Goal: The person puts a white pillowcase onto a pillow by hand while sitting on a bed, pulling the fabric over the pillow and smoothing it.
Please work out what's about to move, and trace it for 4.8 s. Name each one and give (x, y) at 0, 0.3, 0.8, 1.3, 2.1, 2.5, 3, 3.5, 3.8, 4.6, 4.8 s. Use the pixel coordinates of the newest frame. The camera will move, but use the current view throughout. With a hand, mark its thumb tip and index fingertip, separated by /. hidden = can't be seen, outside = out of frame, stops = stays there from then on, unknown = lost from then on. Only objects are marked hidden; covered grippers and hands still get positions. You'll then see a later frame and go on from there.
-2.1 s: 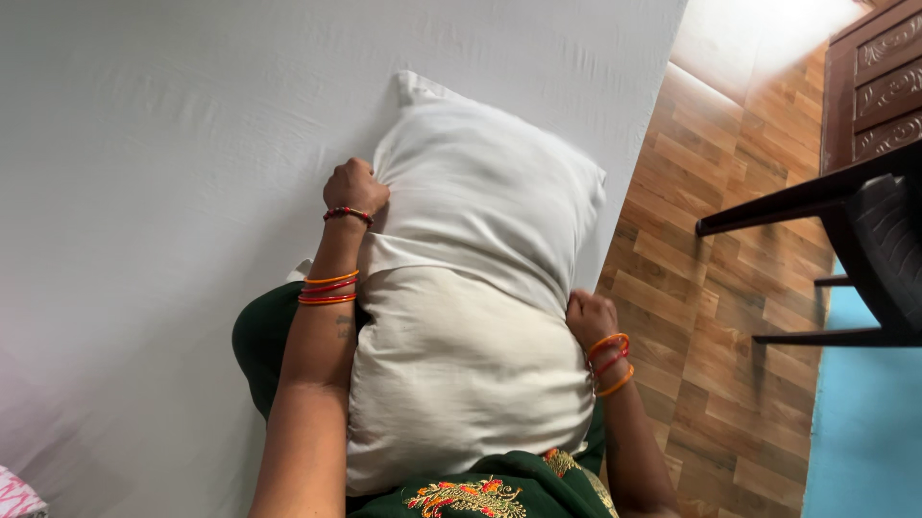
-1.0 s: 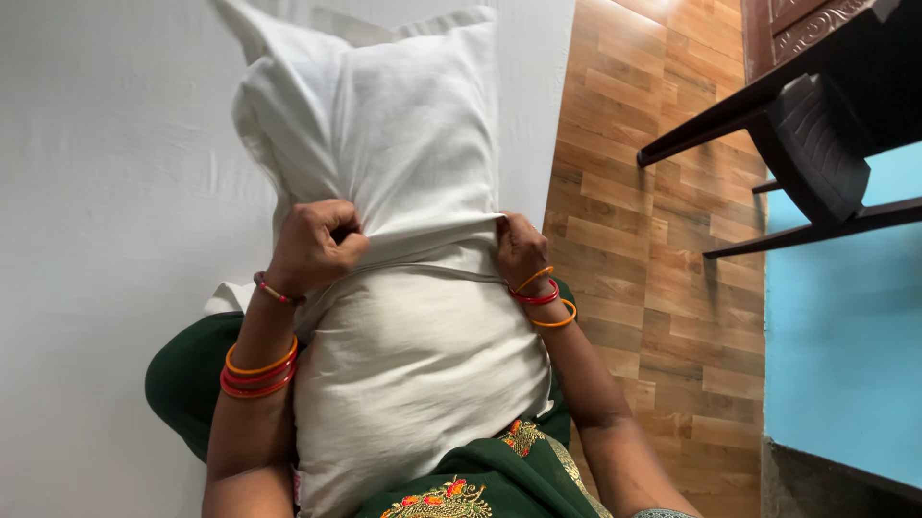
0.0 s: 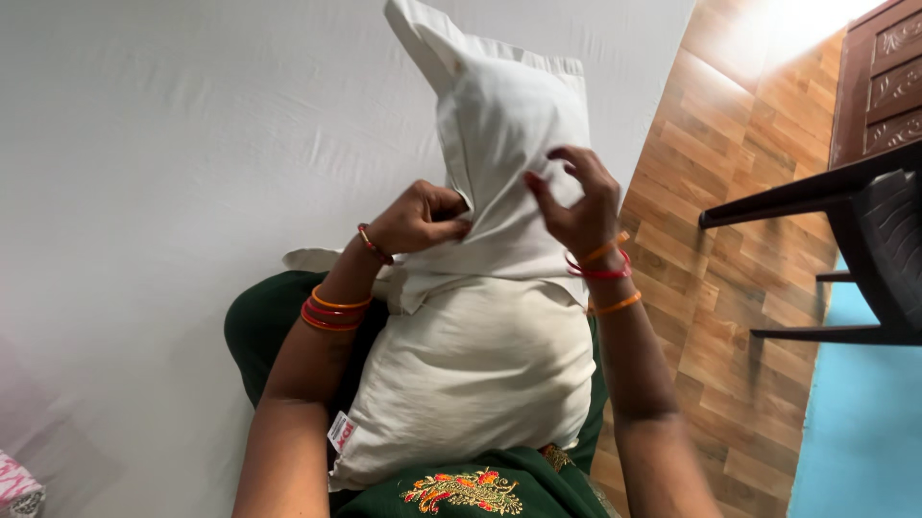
white pillowcase: (504, 158) (495, 139) (505, 164) (516, 163) (486, 166) (480, 165) (464, 121) (460, 100) (458, 84) (418, 127) (412, 120)
cream pillow: (473, 371) (465, 367) (456, 373) (461, 370) (475, 355) (461, 351) (452, 306) (399, 273) (324, 234) (375, 321) (367, 298)
left hand: (464, 228)/(458, 234) (455, 231)/(428, 227) (422, 144)/(418, 137) (435, 185)/(439, 164) (422, 186)/(421, 189) (372, 171)/(389, 180) (371, 163)/(337, 126) (535, 421)/(567, 349) (430, 261)/(443, 217) (406, 311)/(415, 272) (285, 121)/(248, 99)
right hand: (527, 174)/(549, 153) (478, 155)/(504, 178) (473, 229)/(498, 258) (491, 226)/(515, 261) (581, 239)/(577, 240) (588, 241)/(576, 238) (562, 247)/(546, 249) (538, 219)/(525, 212) (527, 213)/(507, 209) (544, 283)/(544, 258) (528, 256)/(529, 230)

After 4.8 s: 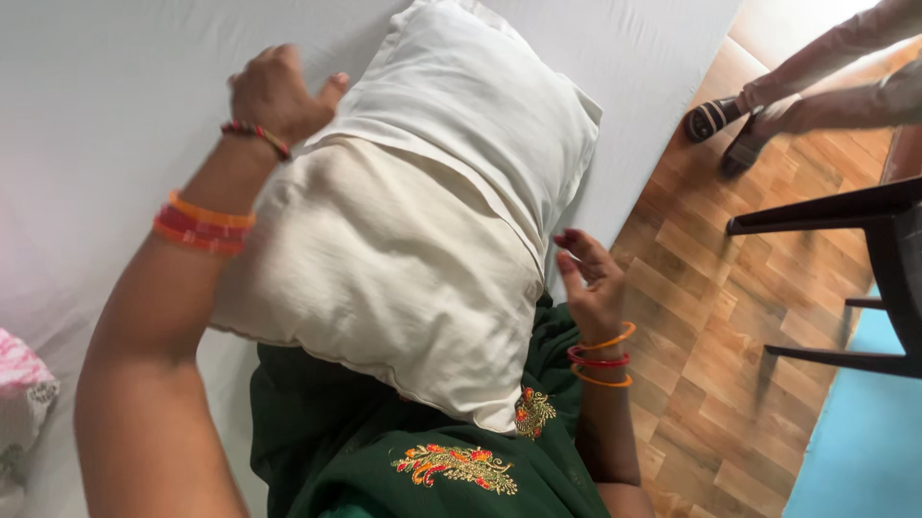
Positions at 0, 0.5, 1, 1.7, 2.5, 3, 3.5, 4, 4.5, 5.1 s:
white pillowcase: (468, 101) (488, 88) (549, 105) (470, 84) (450, 99) (449, 95) (442, 108) (444, 111) (482, 83) (497, 98)
cream pillow: (396, 273) (420, 296) (418, 305) (459, 265) (389, 228) (318, 191) (390, 242) (407, 252) (586, 217) (625, 184)
left hand: (341, 86)/(308, 59) (439, 166)/(438, 167) (524, 298)/(503, 220) (444, 143)/(432, 116) (494, 340)/(522, 293) (479, 216)/(485, 188) (546, 291)/(560, 249) (287, 168)/(272, 175) (489, 258)/(503, 189) (455, 226)/(413, 169)
right hand: (562, 255)/(568, 230) (551, 174)/(565, 142) (503, 140)/(511, 152) (474, 196)/(496, 128) (524, 200)/(505, 190) (500, 205)/(470, 203) (561, 247)/(539, 233) (566, 287)/(532, 281) (512, 291)/(642, 247) (608, 199)/(726, 191)

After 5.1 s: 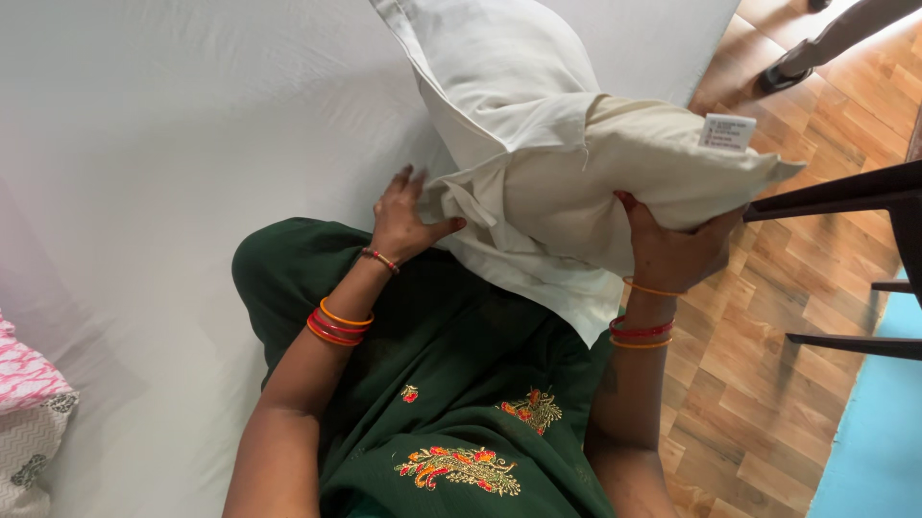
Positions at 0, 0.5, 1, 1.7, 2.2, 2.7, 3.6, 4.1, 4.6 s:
white pillowcase: (497, 86) (478, 77) (456, 81) (476, 141) (435, 110) (444, 121) (442, 111) (454, 81) (471, 61)
cream pillow: (634, 173) (526, 193) (471, 223) (510, 291) (490, 251) (448, 262) (375, 233) (368, 175) (401, 153)
left hand: (459, 220)/(413, 163) (415, 292)/(429, 282) (221, 251)/(207, 240) (394, 272)/(408, 270) (377, 228)/(383, 208) (465, 321)/(454, 264) (470, 353)/(492, 314) (500, 213)/(523, 193) (552, 180)/(589, 147)
right hand: (617, 188)/(742, 176) (499, 243)/(583, 188) (442, 272)/(491, 221) (460, 310)/(468, 270) (387, 248)/(396, 211) (568, 258)/(605, 241) (518, 283)/(505, 272) (538, 287)/(539, 277) (493, 259)/(480, 226)

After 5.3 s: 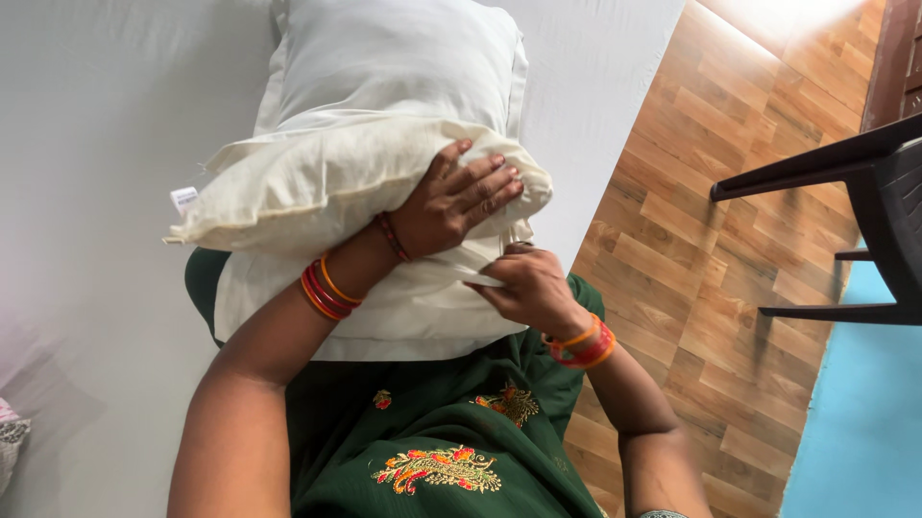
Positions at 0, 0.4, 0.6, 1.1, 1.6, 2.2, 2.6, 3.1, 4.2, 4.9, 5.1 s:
white pillowcase: (396, 72) (385, 98) (381, 97) (364, 109) (339, 118) (353, 128) (372, 134) (358, 184) (308, 200) (296, 162) (293, 171)
cream pillow: (353, 180) (348, 206) (338, 217) (326, 249) (251, 262) (361, 258) (341, 253) hidden hidden hidden hidden
left hand: (499, 204)/(524, 183) (486, 258)/(498, 244) (454, 271)/(467, 265) (351, 370)/(349, 333) (292, 362)/(295, 354) (305, 339)/(275, 309) (341, 339)/(287, 329) (252, 168)/(224, 213) (125, 95)/(70, 85) (204, 161)/(187, 181) (181, 175)/(158, 188)
right hand: (470, 288)/(483, 286) (488, 265)/(496, 257) (477, 274)/(492, 270) (448, 306)/(455, 289) (305, 309)/(272, 237) (406, 265)/(380, 229) (392, 290)/(379, 266) (346, 241)/(323, 245) (386, 235)/(405, 233) (366, 196)/(366, 195) (357, 227)/(360, 212)

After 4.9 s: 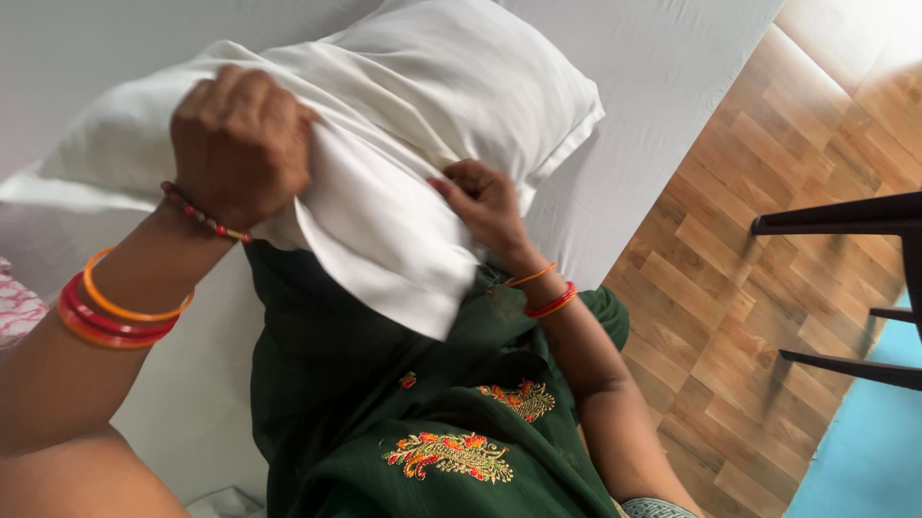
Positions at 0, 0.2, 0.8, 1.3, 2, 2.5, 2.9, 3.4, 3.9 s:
white pillowcase: (382, 137) (377, 144) (351, 140) (345, 152) (411, 163) (429, 177) (417, 156) (435, 171) (442, 178)
left hand: (301, 121)/(282, 139) (274, 131)/(251, 140) (379, 234)/(376, 222) (411, 291)/(411, 233) (543, 322)/(561, 254) (343, 203)/(330, 132) (412, 298)/(429, 253) (393, 214)/(390, 195) (385, 230)/(375, 222)
right hand: (438, 181)/(436, 180) (425, 211)/(428, 196) (467, 201)/(465, 184) (485, 212)/(489, 200) (602, 244)/(597, 245) (505, 215)/(521, 169) (435, 154)/(425, 126) (407, 197)/(412, 198) (370, 231)/(351, 208)

